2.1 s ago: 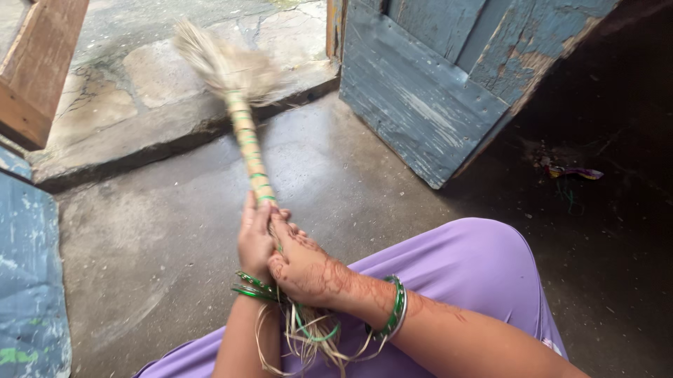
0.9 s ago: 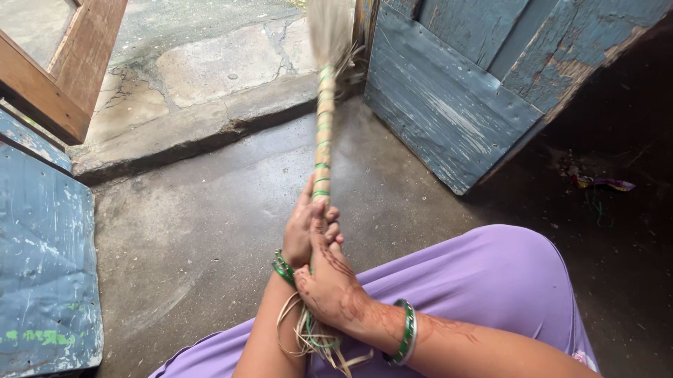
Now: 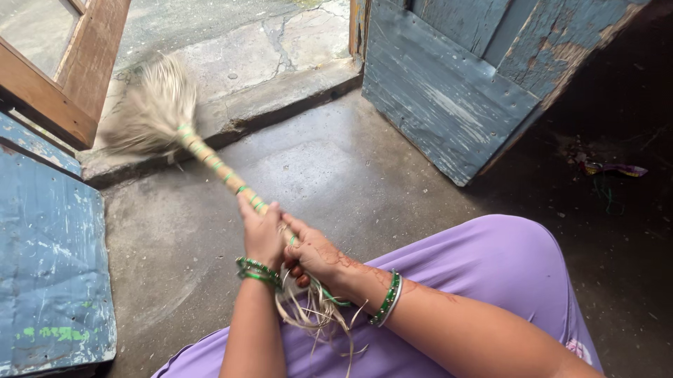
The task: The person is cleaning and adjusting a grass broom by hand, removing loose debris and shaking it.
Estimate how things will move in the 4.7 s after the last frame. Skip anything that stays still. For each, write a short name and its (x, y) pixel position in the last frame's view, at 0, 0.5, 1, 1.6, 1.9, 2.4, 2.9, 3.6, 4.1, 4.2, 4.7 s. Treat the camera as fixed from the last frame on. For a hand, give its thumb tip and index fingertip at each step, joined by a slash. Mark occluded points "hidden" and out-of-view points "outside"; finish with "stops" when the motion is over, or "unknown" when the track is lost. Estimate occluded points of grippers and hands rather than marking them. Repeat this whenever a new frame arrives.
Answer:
grass broom with green binding: (218, 166) (325, 109) (187, 135) (310, 71) (313, 65) (165, 160) (311, 119) (187, 185) (254, 130) (226, 127) (263, 161)
left hand: (275, 202)/(238, 188) (317, 166)/(317, 144) (246, 172)/(220, 168) (322, 109)/(308, 96) (302, 120)/(303, 107) (242, 195)/(210, 196) (330, 186)/(318, 167) (272, 215)/(233, 213) (316, 200)/(284, 179) (309, 202)/(274, 184) (317, 214)/(286, 193)
right hand: (288, 254)/(284, 213) (298, 230)/(327, 171) (277, 213)/(257, 179) (313, 131)/(318, 108) (298, 163)/(316, 127) (270, 236)/(247, 203) (328, 258)/(346, 196) (300, 270)/(275, 227) (326, 271)/(324, 215) (329, 272)/(315, 218) (324, 273)/(322, 220)

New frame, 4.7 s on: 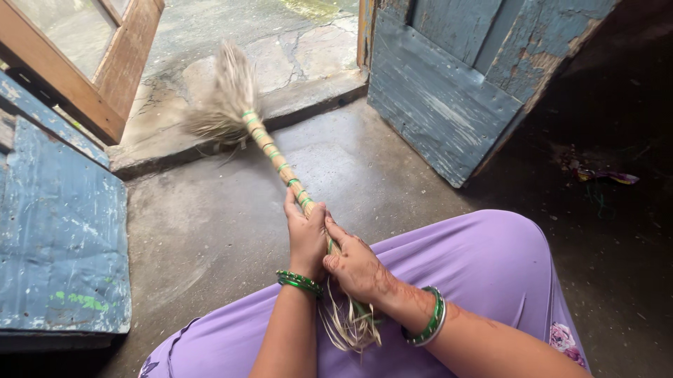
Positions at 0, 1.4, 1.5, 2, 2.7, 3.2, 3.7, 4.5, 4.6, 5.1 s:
grass broom with green binding: (273, 154) (334, 143) (309, 137) (337, 137) (222, 171) (249, 130) (249, 158) (303, 127) (282, 124) (330, 131)
left hand: (320, 204)/(293, 185) (335, 195)/(337, 188) (320, 190)/(320, 185) (337, 199)/(328, 179) (281, 206)/(239, 197) (305, 188)/(278, 173) (300, 199)/(263, 184) (316, 182)/(316, 171) (309, 182)/(296, 167) (336, 193)/(331, 176)
right hand: (324, 254)/(324, 208) (329, 258)/(343, 208) (319, 247)/(328, 197) (321, 258)/(342, 212) (301, 249)/(289, 220) (324, 246)/(314, 205) (310, 242)/(307, 205) (307, 244)/(323, 197) (306, 239)/(317, 192) (313, 249)/(337, 202)

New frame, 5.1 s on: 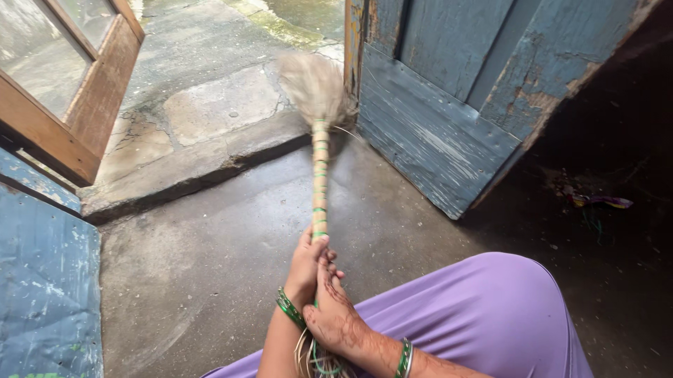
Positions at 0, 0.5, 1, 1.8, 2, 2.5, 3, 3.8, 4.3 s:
grass broom with green binding: (321, 175) (188, 202) (267, 164) (204, 220) (234, 191) (327, 145) (228, 192) (308, 159) (211, 218)
left hand: (330, 240)/(324, 220) (267, 248)/(226, 243) (305, 210)/(273, 189) (268, 256)/(222, 245) (285, 236)/(247, 218) (339, 215)/(317, 179) (274, 235)/(232, 213) (313, 217)/(308, 200) (258, 263)/(216, 249)
right hand: (309, 307)/(332, 252) (294, 309)/(277, 260) (303, 257)/(309, 223) (276, 298)/(282, 251) (293, 273)/(301, 231) (337, 266)/(359, 213) (287, 273)/(285, 244) (302, 274)/(316, 231) (275, 307)/(266, 267)

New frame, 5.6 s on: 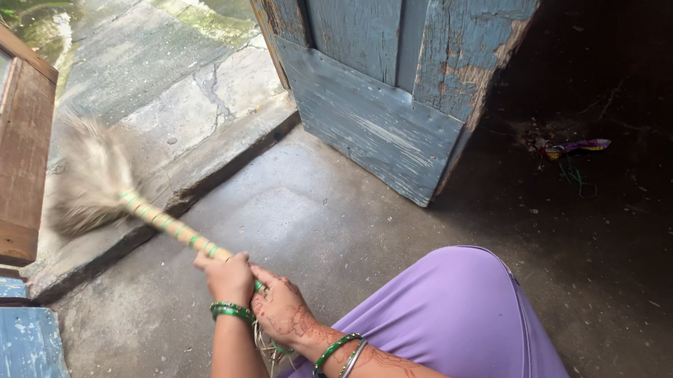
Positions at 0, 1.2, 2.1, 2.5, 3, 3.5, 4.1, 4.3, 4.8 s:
grass broom with green binding: (168, 225) (122, 273) (238, 188) (146, 225) (175, 225) (190, 190) (193, 211) (229, 186) (122, 262)
left hand: (241, 259)/(198, 253) (218, 299)/(176, 296) (271, 261)/(258, 235) (235, 275)/(189, 266) (250, 274)/(203, 258) (257, 266)/(223, 235) (256, 271)/(215, 247) (277, 264)/(248, 232) (221, 287)/(174, 283)
right hand: (247, 291)/(246, 261) (234, 362)/(239, 286) (260, 328)/(286, 269) (263, 339)/(260, 284) (248, 337)/(257, 284) (255, 335)/(271, 265) (255, 335)/(276, 272) (268, 337)/(287, 272) (242, 339)/(235, 288)

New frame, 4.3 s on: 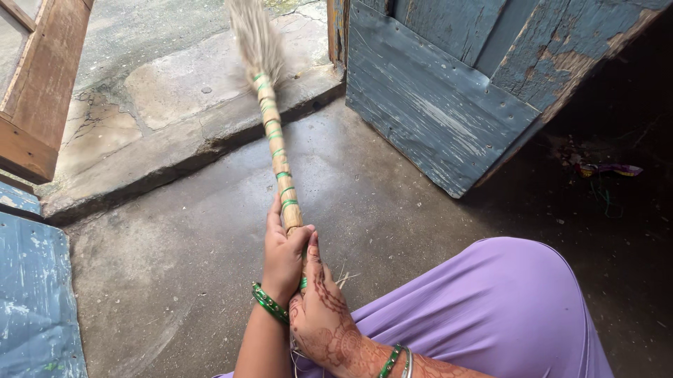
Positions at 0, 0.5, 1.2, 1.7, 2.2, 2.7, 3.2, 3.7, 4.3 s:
grass broom with green binding: (276, 142) (157, 200) (305, 128) (241, 170) (315, 313) (261, 298) (202, 261) (198, 293) (105, 312)
left hand: (310, 230)/(281, 194) (248, 244)/(200, 232) (296, 236)/(287, 194) (279, 273)/(256, 233) outside outside/(240, 362) (229, 336)/(197, 296) outside outside
right hand: (298, 299)/(321, 239) (272, 297)/(267, 246) (275, 332)/(305, 247) outside/(300, 261) (275, 317)/(292, 284) (222, 265)/(238, 248) (203, 242)/(220, 230) (231, 267)/(246, 207) (131, 262)/(120, 209)

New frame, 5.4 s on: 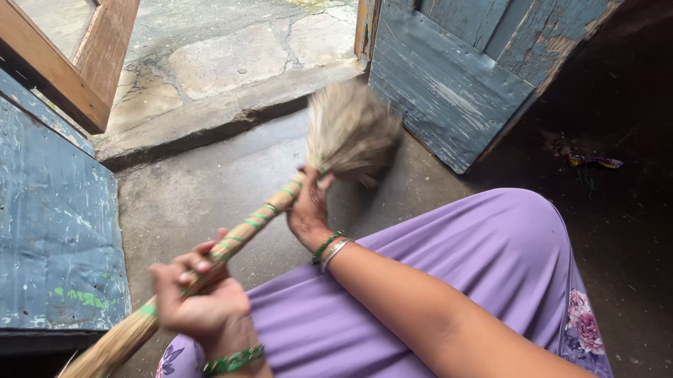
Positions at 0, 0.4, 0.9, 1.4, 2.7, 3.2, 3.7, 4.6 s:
grass broom with green binding: (265, 213) (228, 203) (337, 186) (376, 181) (333, 221) (250, 255) (292, 195) (303, 161)
blue wooden door with green paint mark: (58, 210) (58, 210) (58, 210) (58, 210) outside outside outside outside
left hand: (148, 270)/(178, 281) (209, 297)/(218, 290) (417, 268)/(427, 245) outside outside outside unknown
right hand: (294, 185)/(301, 162) (214, 194)/(224, 153) (302, 193)/(312, 188) (367, 198)/(350, 187) (313, 246)/(289, 234) (224, 278)/(203, 273) (265, 203)/(251, 194) (271, 164)/(286, 163)

